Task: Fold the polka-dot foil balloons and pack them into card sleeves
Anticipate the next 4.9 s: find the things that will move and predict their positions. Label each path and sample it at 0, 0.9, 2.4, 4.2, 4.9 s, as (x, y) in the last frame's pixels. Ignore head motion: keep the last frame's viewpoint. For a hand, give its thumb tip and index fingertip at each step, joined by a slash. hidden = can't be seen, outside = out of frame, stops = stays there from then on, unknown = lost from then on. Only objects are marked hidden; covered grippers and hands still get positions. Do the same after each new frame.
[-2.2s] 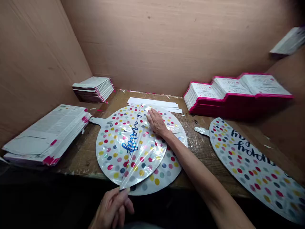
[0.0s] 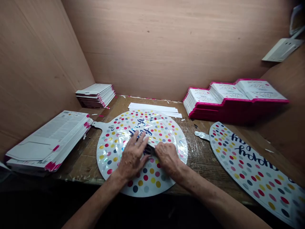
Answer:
polka-dot foil balloon: (149, 141) (129, 147) (135, 154) (161, 184) (135, 170)
white and pink card sleeve: (50, 135) (50, 135) (50, 135) (115, 145) (117, 138)
left hand: (148, 153)/(147, 137) (115, 160)/(111, 157) (125, 145)/(117, 138) (118, 152)/(116, 144) (120, 155)/(121, 159)
right hand: (154, 152)/(152, 150) (136, 141)/(144, 143) (132, 146)/(133, 141) (158, 169)/(159, 170) (137, 155)/(138, 142)

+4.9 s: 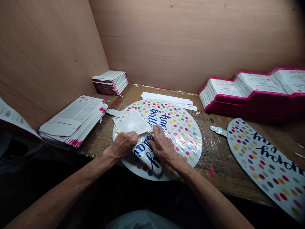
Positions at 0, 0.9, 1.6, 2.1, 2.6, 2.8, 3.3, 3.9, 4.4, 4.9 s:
polka-dot foil balloon: (148, 155) (163, 152) (156, 162) hidden hidden hidden hidden hidden hidden hidden
white and pink card sleeve: (132, 123) (153, 119) (143, 128) (154, 131) (168, 157) (169, 155) (169, 155) (169, 148) (178, 149) (152, 128)
left hand: (134, 139)/(135, 143) (151, 137)/(147, 136) (123, 132)/(154, 126) (146, 131)/(160, 134) (166, 146)/(166, 140) (168, 150)/(168, 139) (172, 151)/(172, 139) (169, 185)/(168, 170) (164, 160)/(155, 149) (154, 142)/(150, 139)
right hand: (150, 141)/(151, 129) (167, 133)/(168, 134) (164, 168)/(154, 157) (152, 159)/(147, 149) (174, 167)/(171, 166) (172, 170)/(169, 169) (169, 171)/(174, 170) (178, 184)/(175, 174) (184, 182)/(182, 174) (154, 150)/(157, 148)

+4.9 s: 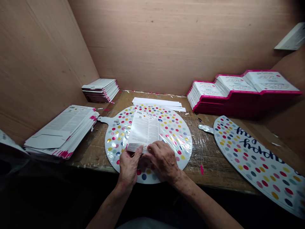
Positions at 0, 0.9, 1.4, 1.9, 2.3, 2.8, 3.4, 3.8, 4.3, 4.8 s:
polka-dot foil balloon: (149, 140) (149, 140) (149, 140) (152, 139) (155, 141) (157, 145) (160, 144) (162, 144) (165, 142) (165, 117)
white and pink card sleeve: (144, 132) (123, 99) (99, 83) stops
left hand: (144, 145)/(142, 144) (105, 101)/(106, 107) (110, 131)/(103, 139) (114, 148)/(113, 155) (110, 129)/(113, 131) (117, 129)/(117, 129) (150, 174)/(146, 177) (158, 167)/(144, 177) (150, 136)/(146, 149) (145, 129)/(143, 136)
right hand: (146, 153)/(149, 152) (132, 165)/(124, 157) (126, 141)/(127, 147) (102, 133)/(102, 132) (116, 129)/(115, 131) (138, 124)/(139, 128) (165, 126)/(167, 132) (162, 131)/(162, 126) (178, 168)/(173, 152) (169, 104)/(169, 110)

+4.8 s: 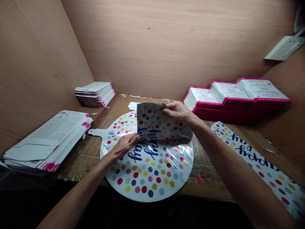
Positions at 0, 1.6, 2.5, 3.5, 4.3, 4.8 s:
polka-dot foil balloon: (162, 124) (146, 140) (132, 142) (144, 144) (135, 167) (153, 165)
left hand: (140, 137)/(138, 144) (148, 145)/(146, 146) (119, 150)/(117, 152) (130, 146)/(128, 152) (128, 144)/(128, 142) (61, 144)/(56, 145)
right hand: (166, 112)/(166, 117) (147, 172)/(149, 144) (140, 137)/(146, 143) (151, 142)/(154, 146) (130, 153)/(132, 147) (149, 152)/(154, 158)

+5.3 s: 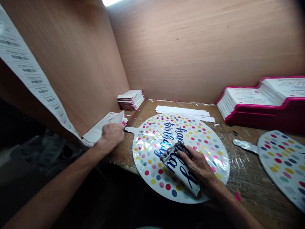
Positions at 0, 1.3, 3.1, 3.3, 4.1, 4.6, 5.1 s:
polka-dot foil balloon: (182, 168) (157, 164) (168, 170) hidden hidden hidden hidden
white and pink card sleeve: (112, 124) (142, 136) (165, 139) (160, 140) (183, 165) (188, 165) (185, 163)
left hand: (132, 134)/(129, 134) (142, 146)/(141, 147) (158, 145)/(177, 144) (152, 142)/(170, 142) (184, 167)/(185, 157) (187, 167)/(188, 156) (184, 207)/(185, 191)
right hand: (180, 152)/(183, 158) (151, 153)/(155, 153) (163, 157)/(162, 149) (161, 159)/(162, 150) (192, 183)/(189, 184) (202, 217)/(214, 221) (198, 201)/(195, 192)

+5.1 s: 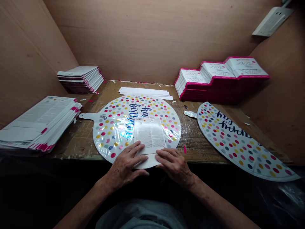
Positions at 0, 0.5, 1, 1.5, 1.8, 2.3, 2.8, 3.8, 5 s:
polka-dot foil balloon: (136, 127) (136, 127) (136, 127) (136, 127) (136, 127) (138, 129) (139, 129) (147, 134) (150, 126)
white and pink card sleeve: (149, 139) (160, 137) (127, 120) (97, 89) (79, 72) stops
left hand: (147, 173)/(148, 160) (151, 150)/(140, 144) (120, 131)/(121, 132) unknown
right hand: (158, 164)/(156, 158) (169, 158)/(163, 152) (127, 136)/(128, 137) (95, 175)/(98, 170) (96, 128)/(103, 132) (96, 121)/(97, 123) (100, 118)/(100, 123) (150, 114)/(151, 117) (159, 138)/(149, 138)

